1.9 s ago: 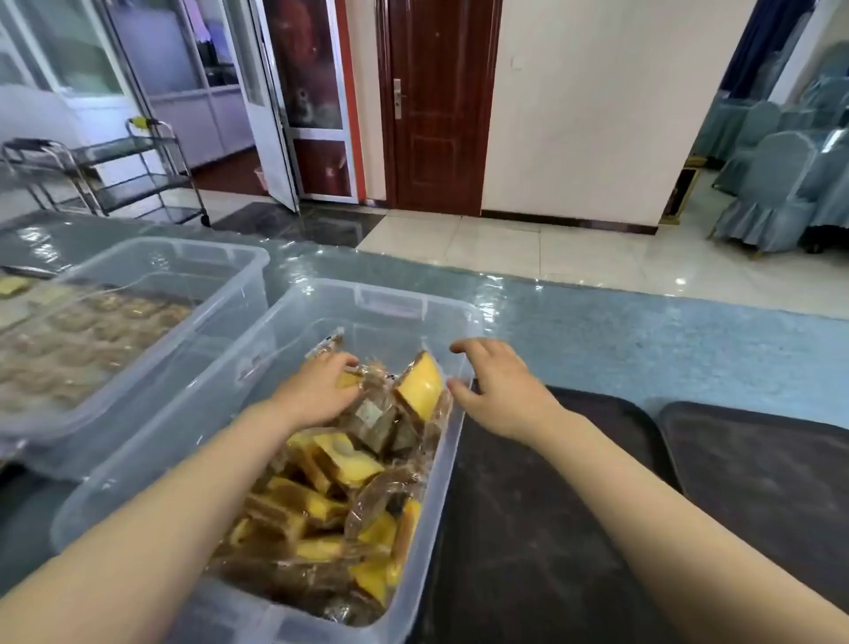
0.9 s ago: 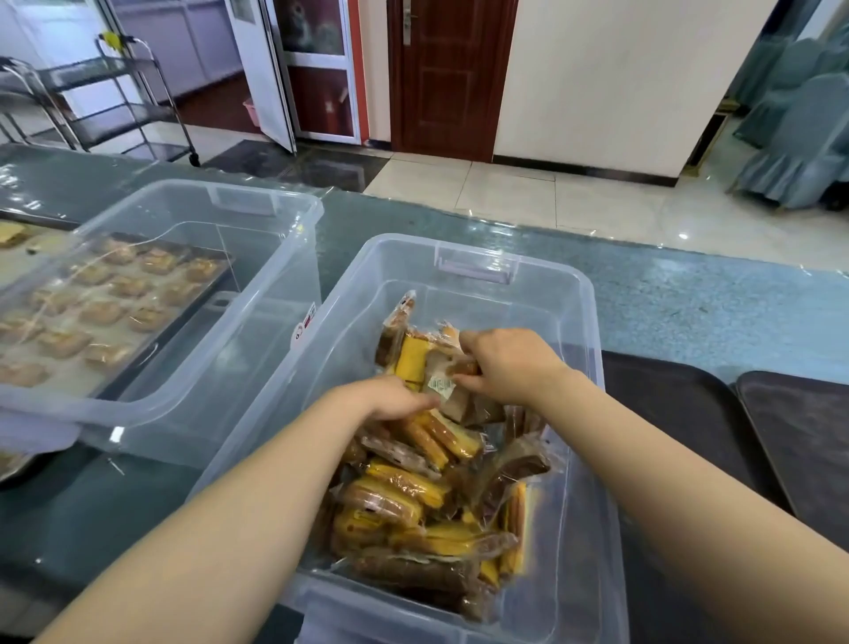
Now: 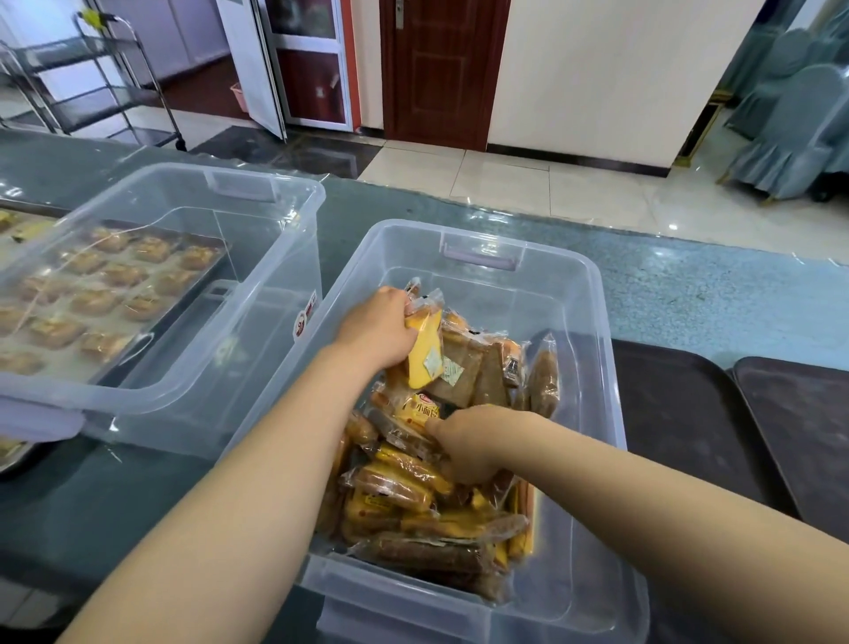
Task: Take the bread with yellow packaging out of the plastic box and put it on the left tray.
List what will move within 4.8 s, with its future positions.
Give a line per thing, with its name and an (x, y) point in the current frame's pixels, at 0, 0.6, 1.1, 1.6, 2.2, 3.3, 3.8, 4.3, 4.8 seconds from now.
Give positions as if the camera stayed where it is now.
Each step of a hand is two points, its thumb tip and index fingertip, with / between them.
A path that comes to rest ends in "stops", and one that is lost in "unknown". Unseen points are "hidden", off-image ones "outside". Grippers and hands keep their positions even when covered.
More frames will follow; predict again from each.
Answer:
yellow bread slice packs: (423, 348) (424, 360) (432, 321) (515, 274) (829, 468) (683, 614) (676, 610) stops
yellow bread slice packs: hidden (475, 416) (465, 419) (578, 351) (816, 524) outside (760, 625) stops
left hand: (413, 324)/(405, 308) (416, 333)/(410, 308) (414, 300)/(406, 285) (480, 246)/(473, 220) (771, 446)/(770, 423) (668, 601)/(625, 545) (787, 450)/(795, 408) (446, 316)/(451, 295) (429, 390)/(429, 355)
right hand: (445, 462)/(430, 433) (455, 504)/(436, 425) (493, 364)/(469, 330) (633, 321)/(618, 280) outside (813, 639)/(774, 604) (797, 464)/(773, 440) (536, 371)/(514, 315) (469, 454)/(496, 434)

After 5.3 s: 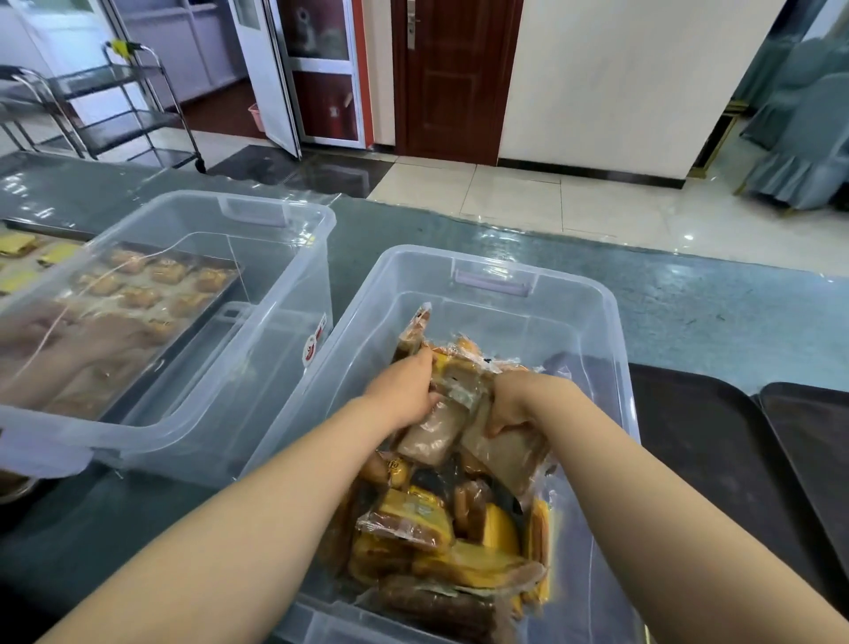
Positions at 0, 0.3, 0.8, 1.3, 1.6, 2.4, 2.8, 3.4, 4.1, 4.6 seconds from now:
brown bread slice packs: (432, 429) (427, 383) (431, 384) (429, 360) (498, 294) outside outside outside outside outside
brown bread slice packs: (504, 444) (483, 408) (480, 425) (486, 390) (565, 348) outside outside outside outside outside
left hand: (442, 393)/(434, 365) (417, 356)/(415, 340) (410, 371)/(421, 341) (412, 342)/(422, 322) (482, 307)/(501, 277) outside outside outside outside outside/(823, 567)
right hand: (486, 433)/(500, 408) (487, 385)/(484, 377) (472, 427)/(473, 408) (478, 373)/(488, 368) (556, 336)/(552, 326) outside outside outside outside outside

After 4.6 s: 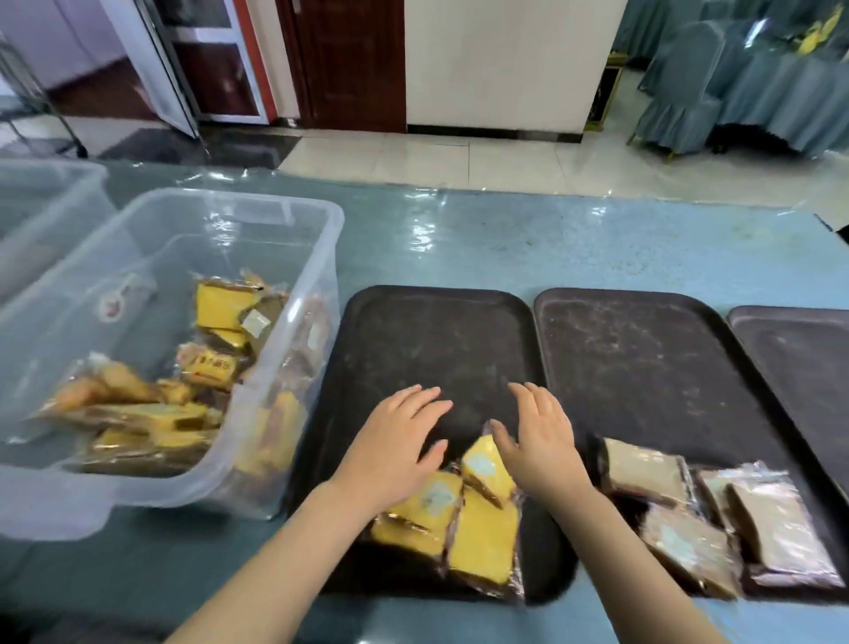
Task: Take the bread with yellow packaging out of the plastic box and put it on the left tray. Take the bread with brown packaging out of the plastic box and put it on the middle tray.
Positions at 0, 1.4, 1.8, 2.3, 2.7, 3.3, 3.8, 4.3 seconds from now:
yellow bread slice packs: (140, 413) (140, 413) (142, 419) (150, 378) (135, 334) (147, 313) (138, 310) (129, 305)
yellow bread slice packs: (246, 425) (246, 425) (246, 425) (246, 425) (246, 425) (246, 425) (246, 425) (228, 431)
left hand: (448, 436)/(451, 397) (137, 376)/(153, 373) (97, 442)/(168, 401) (135, 369)/(179, 352) (138, 325)/(170, 329) (134, 318)/(154, 316) (133, 312)/(158, 304) (134, 305)/(152, 304)
right hand: (492, 417)/(512, 381) (211, 373)/(235, 360) (199, 403)/(231, 398) (177, 393)/(215, 395) (202, 327)/(198, 332) (209, 299)/(223, 318) (246, 384)/(262, 381) (232, 387)/(234, 380)

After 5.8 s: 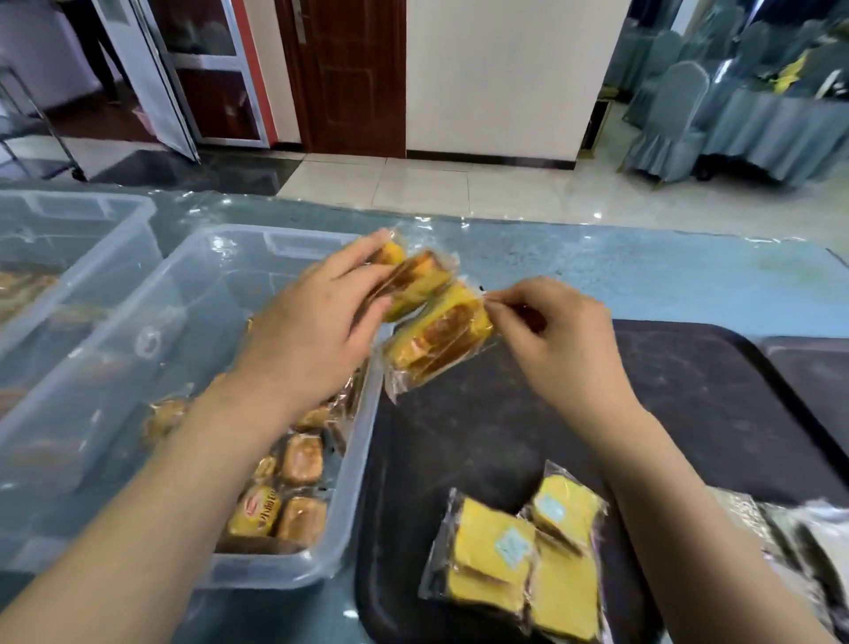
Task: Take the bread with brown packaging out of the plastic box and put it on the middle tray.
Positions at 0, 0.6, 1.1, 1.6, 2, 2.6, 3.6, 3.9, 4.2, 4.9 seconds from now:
yellow bread slice packs: (409, 276) (450, 462) (430, 504) (420, 505) stops
yellow bread slice packs: (438, 335) (544, 475) (529, 501) (533, 491) stops
brown bread slice packs: (318, 366) (318, 366) (318, 366) (318, 366) (318, 366) (314, 370) (315, 350) (268, 361) (267, 360) (346, 303)
left hand: (386, 297)/(395, 264) (429, 516)/(466, 455) (464, 582)/(458, 534) (517, 533)/(509, 477) (486, 389)/(496, 338) (217, 393)/(223, 375) (230, 363)/(220, 354) (230, 327)/(221, 317) (236, 318)/(222, 305) (369, 414)/(361, 391)
right hand: (491, 305)/(490, 306) (581, 487)/(574, 482) (578, 539)/(573, 528) (584, 512)/(575, 485) (537, 385)/(531, 353) (299, 363)/(299, 334) (306, 335)/(319, 325) (262, 313)/(274, 315) (235, 323)/(252, 312) (340, 274)/(358, 271)

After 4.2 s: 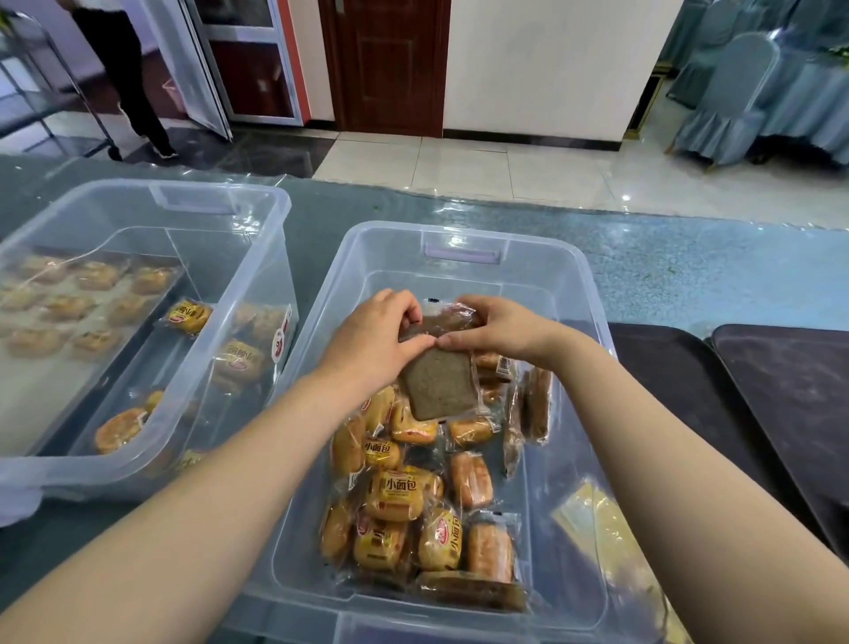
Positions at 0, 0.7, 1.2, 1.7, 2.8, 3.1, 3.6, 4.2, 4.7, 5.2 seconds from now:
brown bread slice packs: (440, 374) (506, 310) (505, 306) (563, 266) outside outside outside outside stops
brown bread slice packs: (528, 409) (535, 403) (519, 405) (527, 366) (820, 459) outside outside outside stops
left hand: (434, 334)/(420, 319) (556, 436)/(524, 406) (525, 427)/(516, 415) (514, 383)/(519, 354) (831, 481)/(848, 466) outside outside outside (818, 513)/(801, 462) (721, 449)/(733, 420)
right hand: (437, 339)/(438, 324) (524, 281)/(539, 278) (527, 274)/(543, 273) (640, 246)/(640, 254) outside outside outside outside outside (786, 459)/(757, 421)

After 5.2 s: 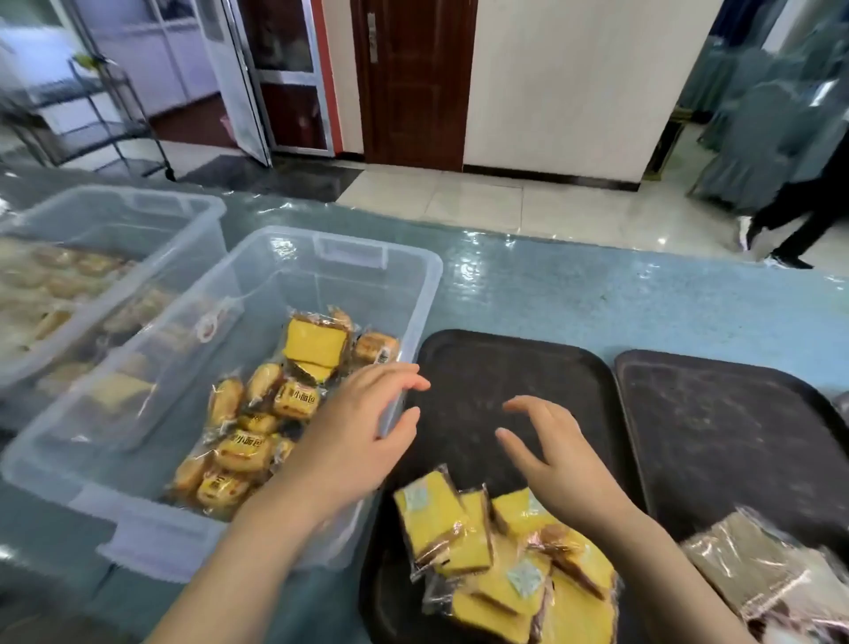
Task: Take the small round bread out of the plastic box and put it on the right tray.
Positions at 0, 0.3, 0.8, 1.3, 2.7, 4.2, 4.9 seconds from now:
small round wrapped buns: (244, 450) (244, 450) (244, 450) (242, 449) (323, 351) outside outside
small round wrapped buns: (323, 452) (323, 452) (323, 452) (324, 447) (362, 298) outside outside
left hand: (415, 406)/(433, 383) (281, 350)/(298, 331) (242, 354)/(265, 334) (237, 446)/(262, 417) (327, 385)/(352, 334) outside outside
right hand: (498, 428)/(499, 400) (407, 377)/(410, 347) (269, 400)/(295, 391) (307, 442)/(330, 396) (359, 334)/(370, 257) outside outside

